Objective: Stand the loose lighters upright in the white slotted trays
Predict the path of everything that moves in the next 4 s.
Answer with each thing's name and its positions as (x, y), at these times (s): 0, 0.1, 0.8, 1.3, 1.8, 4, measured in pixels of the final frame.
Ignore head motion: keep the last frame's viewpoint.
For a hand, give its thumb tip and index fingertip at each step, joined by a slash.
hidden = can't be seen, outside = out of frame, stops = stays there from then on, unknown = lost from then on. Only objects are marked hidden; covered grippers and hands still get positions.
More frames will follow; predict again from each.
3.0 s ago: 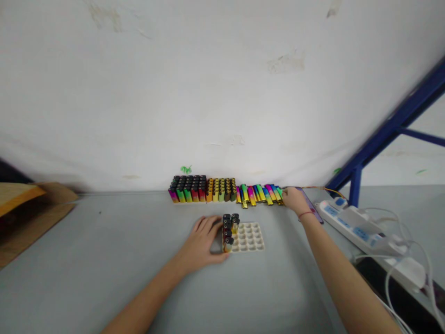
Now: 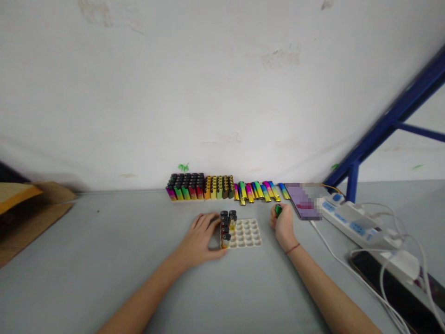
blue and gold lighter: (284, 191) (284, 191) (284, 191) (284, 191) (284, 206) hidden

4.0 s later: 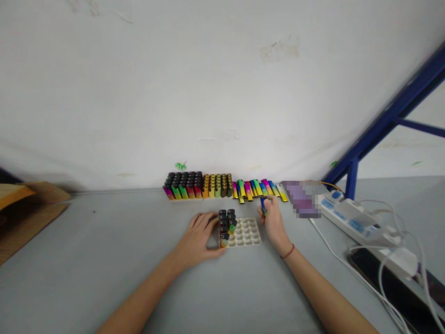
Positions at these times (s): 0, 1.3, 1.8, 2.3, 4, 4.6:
silver and gold lighter: (282, 192) (282, 192) (279, 206) (263, 208) hidden (235, 235)

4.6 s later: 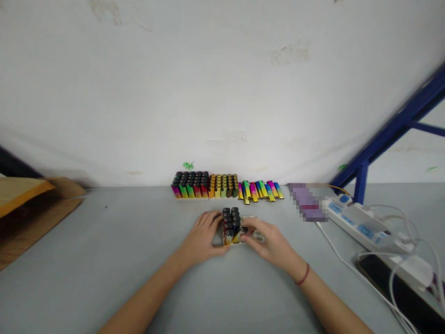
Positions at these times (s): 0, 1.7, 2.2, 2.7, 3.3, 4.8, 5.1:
blue and gold lighter: (279, 190) hidden hidden hidden (246, 213) stops
blue and gold lighter: hidden (282, 191) (282, 191) (282, 191) (282, 191) (270, 212) (275, 213)

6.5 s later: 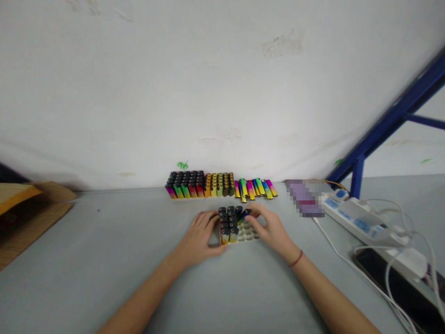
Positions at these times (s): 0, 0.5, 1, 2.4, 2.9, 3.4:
magenta and gold lighter: (271, 188) (271, 188) (278, 200) hidden hidden (245, 223)
right hand: (247, 217)/(245, 209) (260, 207)/(250, 195) (279, 205)/(281, 209) unknown

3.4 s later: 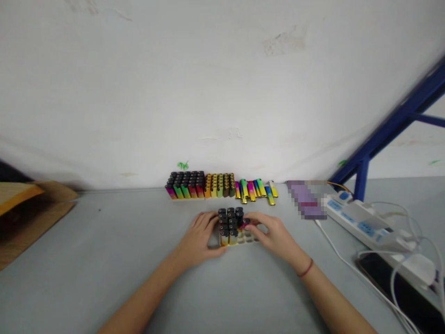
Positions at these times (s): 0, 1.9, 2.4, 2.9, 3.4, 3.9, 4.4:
blue and gold lighter: (269, 195) hidden hidden hidden (253, 223) (242, 228) (241, 229)

